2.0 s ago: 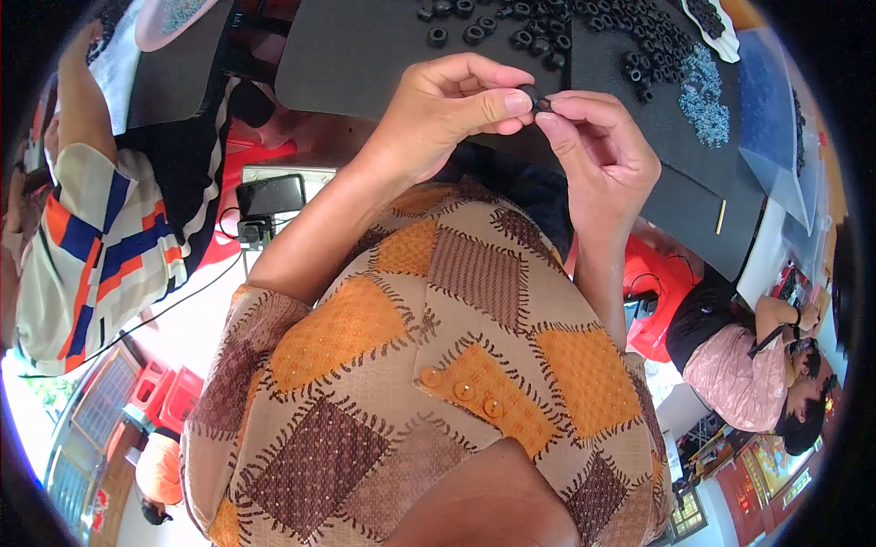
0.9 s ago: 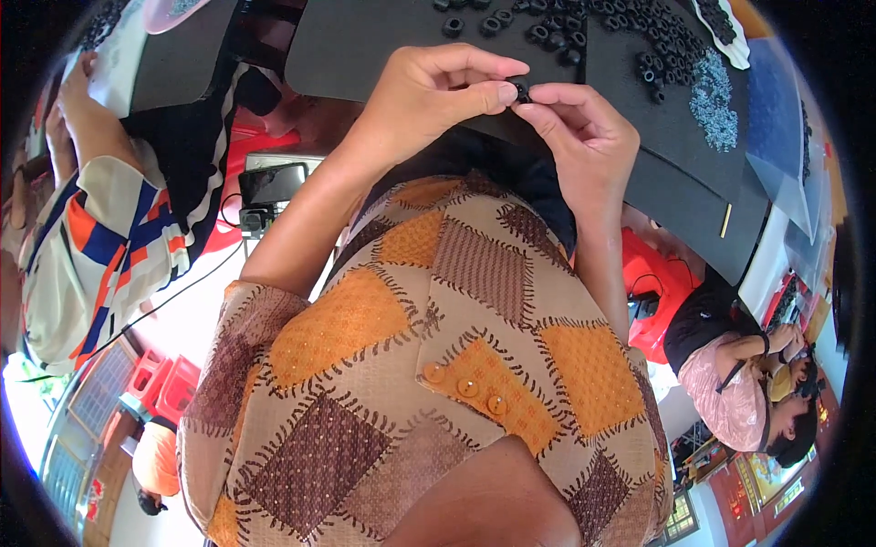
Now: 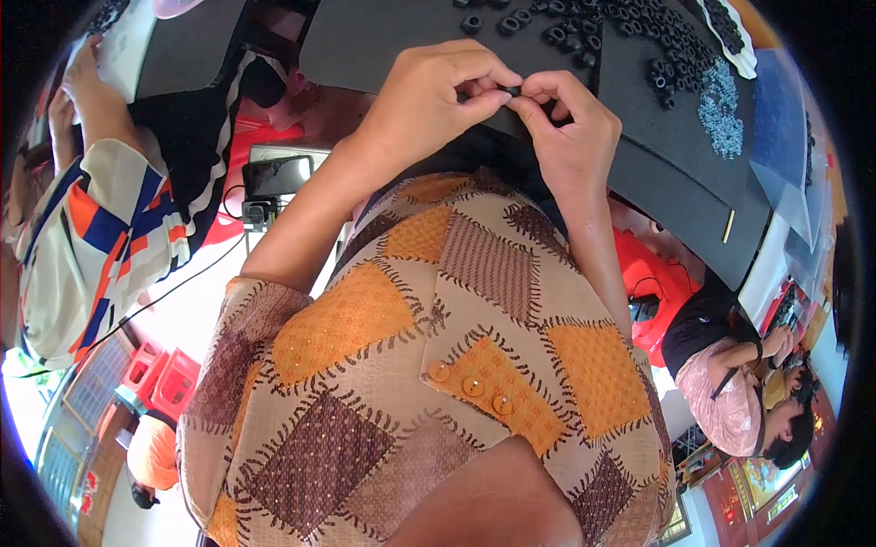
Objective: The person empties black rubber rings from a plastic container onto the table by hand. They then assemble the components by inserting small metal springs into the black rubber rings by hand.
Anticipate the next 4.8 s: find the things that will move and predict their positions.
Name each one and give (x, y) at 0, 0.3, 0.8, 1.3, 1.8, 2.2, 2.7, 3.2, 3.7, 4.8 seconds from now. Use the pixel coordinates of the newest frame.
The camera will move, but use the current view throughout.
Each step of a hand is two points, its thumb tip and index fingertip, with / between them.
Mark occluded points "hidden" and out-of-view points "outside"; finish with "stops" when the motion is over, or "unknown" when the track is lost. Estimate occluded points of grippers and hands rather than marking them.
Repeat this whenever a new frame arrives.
black rubber ring: (513, 92) (503, 90) (518, 92) (522, 85) (526, 76) (560, 98) (765, 123) hidden hidden hidden
black rubber ring: hidden hidden hidden hidden hidden hidden hidden hidden (590, 59) (537, 62)
left hand: (497, 95)/(508, 80) (498, 99)/(511, 82) (510, 103)/(512, 79) (497, 100)/(493, 88) (528, 85)/(526, 83) (544, 95)/(553, 103) (509, 96)/(521, 98) (496, 97)/(499, 113) (579, 66)/(594, 44) (520, 60)/(547, 36)
right hand: (517, 100)/(530, 90) (518, 93)/(528, 89) (539, 79)/(544, 65) (440, 25)/outside (518, 110)/(525, 51) (539, 109)/(551, 74) (747, 124)/(764, 112) (740, 117)/(748, 113) (661, 91)/(672, 92) (602, 89)/(606, 71)

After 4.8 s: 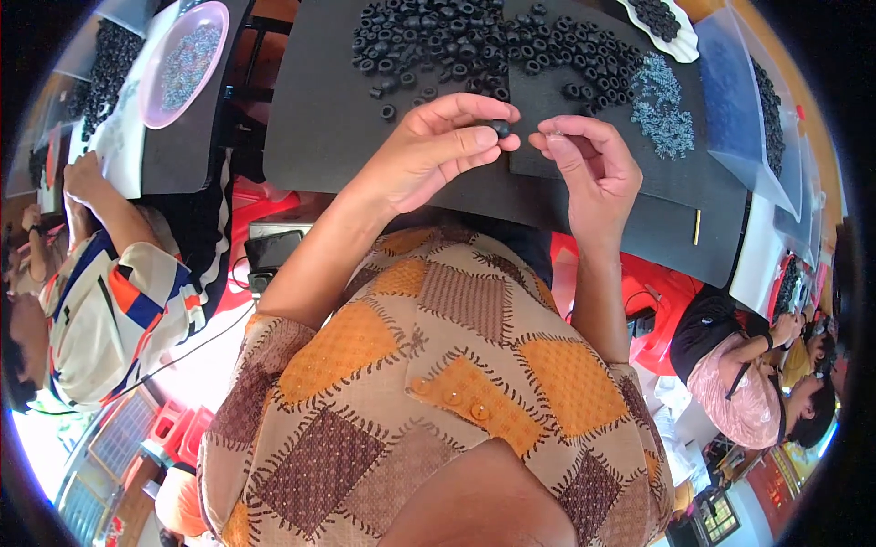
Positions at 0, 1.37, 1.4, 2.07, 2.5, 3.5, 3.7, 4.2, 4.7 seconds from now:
black rubber ring: (500, 129) (489, 121) (489, 121) (493, 131) (476, 147) (461, 116) (473, 121) (477, 129) (472, 123)
small metal spring: (546, 135) (521, 126) (521, 126) (506, 130) (493, 125) (464, 115) (477, 120) hidden hidden
small black insert: hidden hidden hidden hidden hidden (500, 70) (499, 124) (491, 124) (487, 122)
left hand: (485, 130)/(504, 105) (466, 124)/(489, 103) (465, 124)/(488, 103) (487, 143)/(488, 116) (478, 160)/(476, 135) (447, 130)/(451, 101) (460, 134)/(466, 107) (469, 138)/(475, 115) (459, 129)/(471, 109)
right hand: (556, 138)/(556, 122) (528, 136)/(533, 122) (528, 137)/(533, 123) (512, 139)/(516, 127) (491, 147)/(492, 135) (503, 84)/(500, 64) (503, 134)/(503, 114) (500, 135)/(500, 125) (493, 132)/(495, 118)

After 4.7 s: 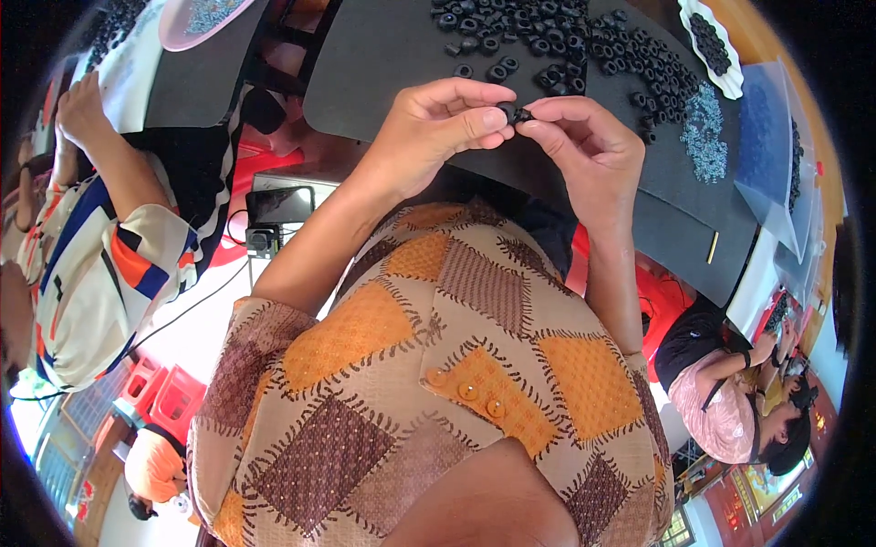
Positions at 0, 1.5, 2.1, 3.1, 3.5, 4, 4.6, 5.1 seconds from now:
black rubber ring: (506, 112) (489, 122) (486, 120) (492, 123) (494, 125) (493, 96) (601, 126) hidden
left hand: (492, 117)/(506, 97) (481, 130)/(493, 108) (491, 131)/(488, 106) (481, 135)/(481, 119) (484, 132)/(488, 114) (494, 116)/(496, 102) (515, 126)/(519, 140) (503, 110)/(503, 141)
right hand: (527, 126)/(532, 112) (492, 129)/(504, 115) (497, 121)/(501, 114) (444, 95)/outside (664, 130)/outside (556, 84)/(586, 34) (606, 137)/(617, 115) (792, 175)/(801, 173)

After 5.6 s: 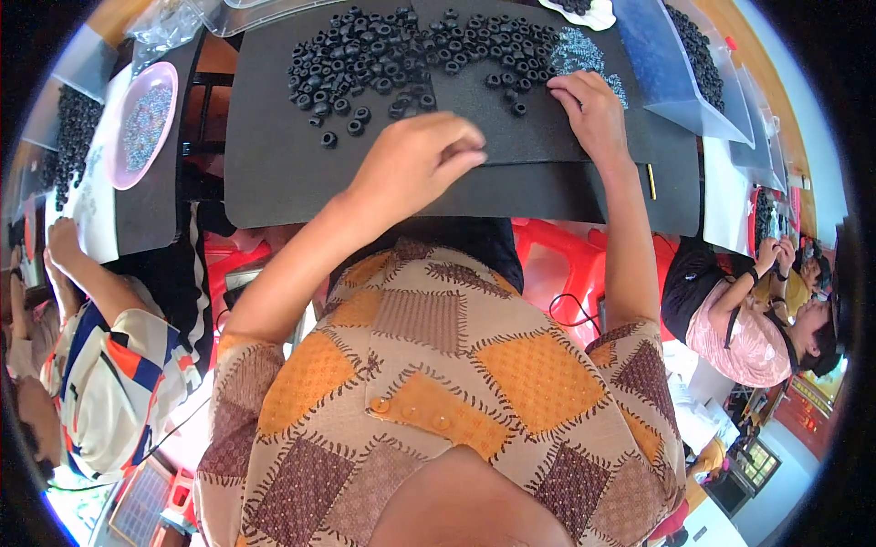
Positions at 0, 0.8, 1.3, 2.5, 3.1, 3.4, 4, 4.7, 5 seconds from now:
black rubber ring: hidden (396, 151) hidden hidden hidden hidden hidden hidden (429, 149)
small metal spring: hidden hidden (523, 89) (516, 100) (521, 95) (523, 109) (526, 110) (488, 156) (468, 141)
left hand: (478, 160)/(474, 146) (386, 155)/(399, 136) (411, 139)/(419, 127) (514, 107)/(513, 113) (520, 108)/(518, 106) (514, 119)/(508, 108) (515, 125)/(512, 113) (482, 165)/(487, 157) (427, 164)/(430, 137)
right hand: (556, 92)/(556, 84) (558, 76)/(554, 72) (532, 91)/(532, 86) (521, 104)/(522, 103) (556, 99)/(559, 92) (540, 98)/(533, 103) (533, 111)/(532, 113) (499, 156)/(493, 146) (473, 146)/(473, 135)

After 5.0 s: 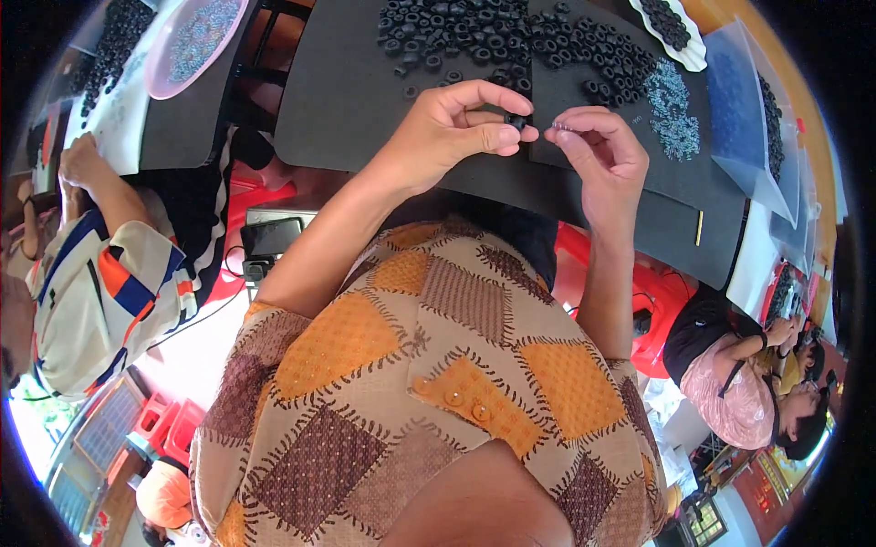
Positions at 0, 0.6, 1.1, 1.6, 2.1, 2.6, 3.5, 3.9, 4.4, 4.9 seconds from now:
black rubber ring: (516, 123) (499, 126) (464, 123) (420, 109) (439, 112) (468, 112) (465, 114) (462, 119) (452, 123) (454, 127)
small metal spring: (557, 127) (508, 130) (462, 122) (424, 108) (443, 113) (475, 112) hidden hidden hidden hidden
small black insert: hidden hidden hidden hidden (495, 94) (494, 110) (478, 117) (474, 122) hidden hidden
left hand: (511, 137)/(520, 111) (493, 143)/(498, 116) (460, 139)/(461, 110) (411, 129)/(412, 97) (422, 123)/(430, 96) (456, 126)/(459, 98) (460, 127)/(464, 99) (452, 130)/(459, 106) (445, 131)/(449, 101) (451, 137)/(453, 109)
right hand: (560, 135)/(564, 123) (519, 134)/(519, 123) (472, 132)/(464, 115) (452, 56)/(444, 45) (498, 96)/(491, 79) (497, 123)/(500, 104) (485, 131)/(484, 119) (472, 131)/(481, 117) (455, 131)/(464, 109) (465, 131)/(468, 122)

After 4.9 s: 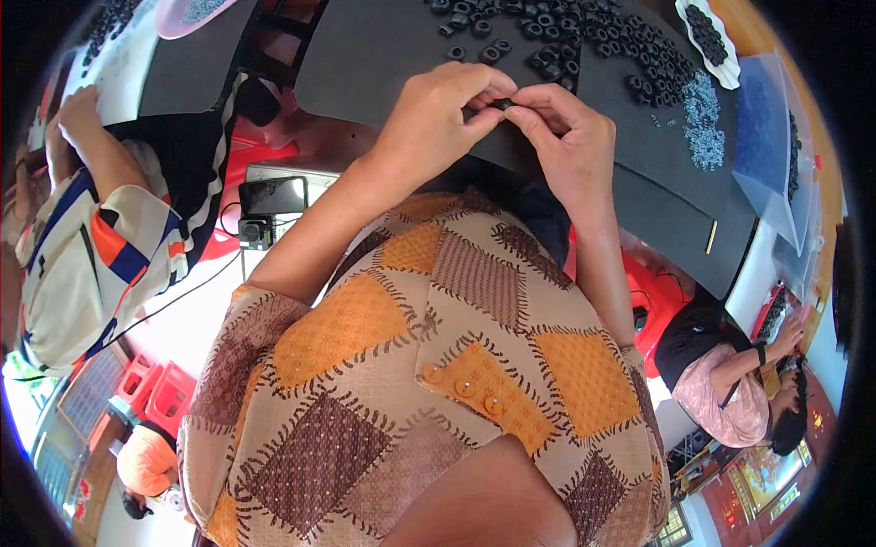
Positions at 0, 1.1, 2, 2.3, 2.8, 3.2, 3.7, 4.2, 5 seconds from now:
black rubber ring: (502, 104) (510, 121) (512, 120) (512, 120) (518, 112) (533, 115) (542, 122) (548, 114) (628, 117)
left hand: (497, 113)/(505, 86) (508, 128)/(510, 110) (507, 126)/(514, 108) (502, 126)/(505, 105) (499, 111)/(510, 109) (508, 110)/(527, 108) (520, 115)/(537, 112) (531, 119)/(543, 106) (612, 124)/(622, 103)
right hand: (514, 110)/(518, 101) (620, 93)/(636, 58) (520, 124)/(526, 116) (521, 131)/(525, 110) (504, 126)/(508, 88) (522, 127)/(557, 73) (532, 135)/(551, 116) (534, 128)/(562, 111) (613, 135)/(638, 112)

